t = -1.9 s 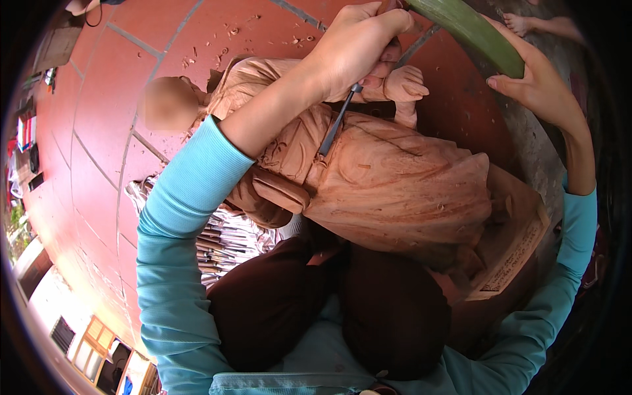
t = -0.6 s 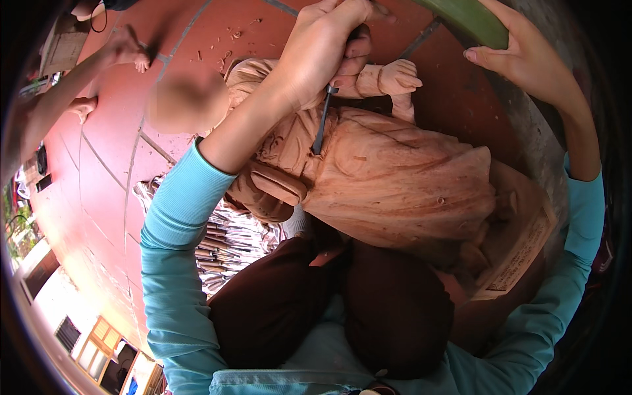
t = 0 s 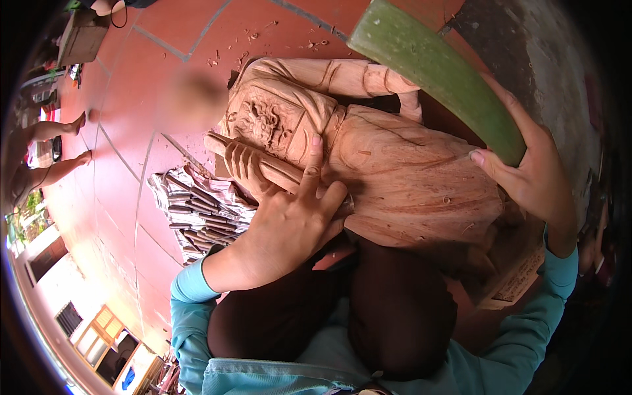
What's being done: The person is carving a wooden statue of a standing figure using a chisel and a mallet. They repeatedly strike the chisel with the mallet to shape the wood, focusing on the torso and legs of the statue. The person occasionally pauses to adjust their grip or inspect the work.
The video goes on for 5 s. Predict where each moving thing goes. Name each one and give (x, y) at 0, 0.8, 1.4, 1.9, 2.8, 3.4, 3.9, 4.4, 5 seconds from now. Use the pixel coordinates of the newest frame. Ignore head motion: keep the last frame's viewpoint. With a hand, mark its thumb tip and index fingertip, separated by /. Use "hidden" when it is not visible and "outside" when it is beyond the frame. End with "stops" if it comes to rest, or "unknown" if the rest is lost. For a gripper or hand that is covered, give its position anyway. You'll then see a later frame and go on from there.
wood-handled steel chisel: (321, 202) (252, 181) (234, 196) (221, 208) (279, 217) (356, 41) (361, 53) (352, 67) (353, 53)
green club mallet: (459, 89) (435, 113) (408, 177) (408, 155) (429, 131) (506, 95) (509, 80) (466, 25) (504, 38)
left hand: (331, 216)/(334, 192) (239, 190)/(241, 190) (280, 196)/(285, 183) (307, 192)/(308, 175) (294, 193)/(301, 177) outside outside (387, 11)/(382, 14) outside
right hand: (479, 153)/(474, 74) (474, 186)/(471, 95) (475, 154)/(471, 90) (487, 131)/(504, 70) (499, 118)/(484, 50) (499, 126)/(505, 71) (495, 100)/(502, 53) (469, 43)/outside (478, 41)/outside

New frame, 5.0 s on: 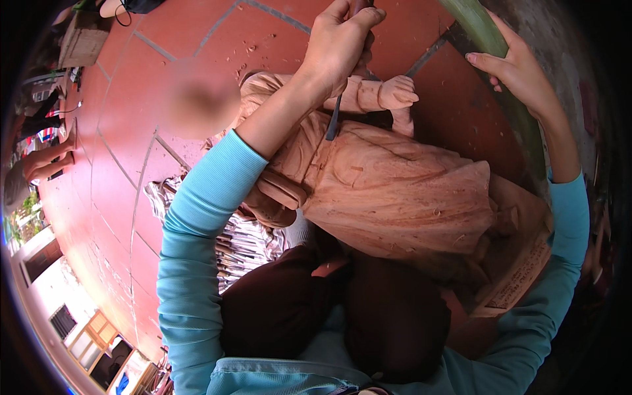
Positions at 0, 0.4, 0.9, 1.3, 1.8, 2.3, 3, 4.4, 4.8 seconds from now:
wood-handled steel chisel: (347, 69) (348, 72) (352, 80) (353, 83) (347, 83) (349, 80) (350, 86) stops
green club mallet: (497, 51) (471, 47) (476, 59) (494, 64) (489, 63) (483, 56) (496, 71) (494, 64) (485, 59)
left hand: (375, 10)/(372, 12) (374, 19)/(370, 24) (385, 26)/(381, 31) (389, 30)/(385, 34) (386, 27)/(389, 32) (383, 23)/(382, 26) (379, 34)/(380, 36) (378, 31)/(381, 31) (372, 35)/(374, 36)
right hand: (471, 56)/(468, 8) (469, 63)/(456, 11) (472, 77)/(464, 27) (476, 80)/(471, 30) (475, 83)/(472, 31) (473, 79)/(470, 28) (477, 84)/(471, 35) (469, 75)/(471, 25) (475, 70)/(467, 15)

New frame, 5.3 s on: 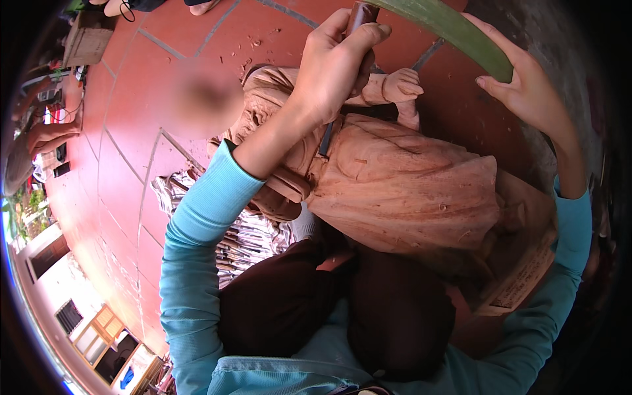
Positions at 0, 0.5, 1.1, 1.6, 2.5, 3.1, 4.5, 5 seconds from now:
wood-handled steel chisel: (346, 79) (333, 72) (341, 75) (338, 75) (339, 72) (346, 79) (343, 241) (378, 225)
green club mallet: (486, 54) (493, 56) (481, 42) (476, 48) (489, 52) (478, 51) (498, 159) (561, 253)
left hand: (375, 27)/(373, 31) (355, 5)/(357, 14) (368, 20)/(373, 22) (367, 19)/(375, 27) (363, 17)/(360, 27) (381, 25)/(376, 35) (394, 270)/(405, 252) (438, 271)/(400, 268)
right hand: (481, 65)/(467, 9) (476, 71)/(469, 16) (468, 54)/outside (471, 67)/(453, 11) (463, 67)/(457, 1) (479, 66)/(465, 12) (489, 195)/(501, 145) (517, 213)/(531, 199)

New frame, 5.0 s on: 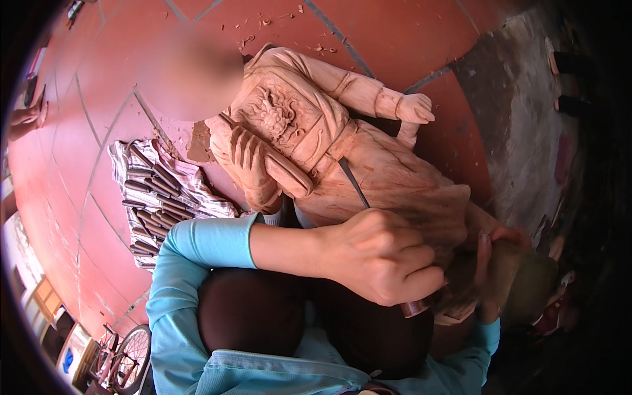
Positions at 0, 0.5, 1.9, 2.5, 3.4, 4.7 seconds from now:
wood-handled steel chisel: (381, 233) (376, 229) (374, 231) (254, 213) (368, 86) (364, 89)
green club mallet: (521, 272) (507, 305) (486, 315) (477, 303) (514, 175) (451, 202)
left hand: (433, 278)/(402, 274) (436, 269)/(392, 271) (422, 271)/(401, 267) (303, 200)/(309, 187) (417, 22)/(422, 45) (420, 40)/(411, 50)
right hand: (485, 236)/(499, 226) (486, 251)/(529, 250) (494, 243)/(522, 268) (477, 236)/(494, 239) (483, 189)/(496, 177) (437, 231)/(446, 201)

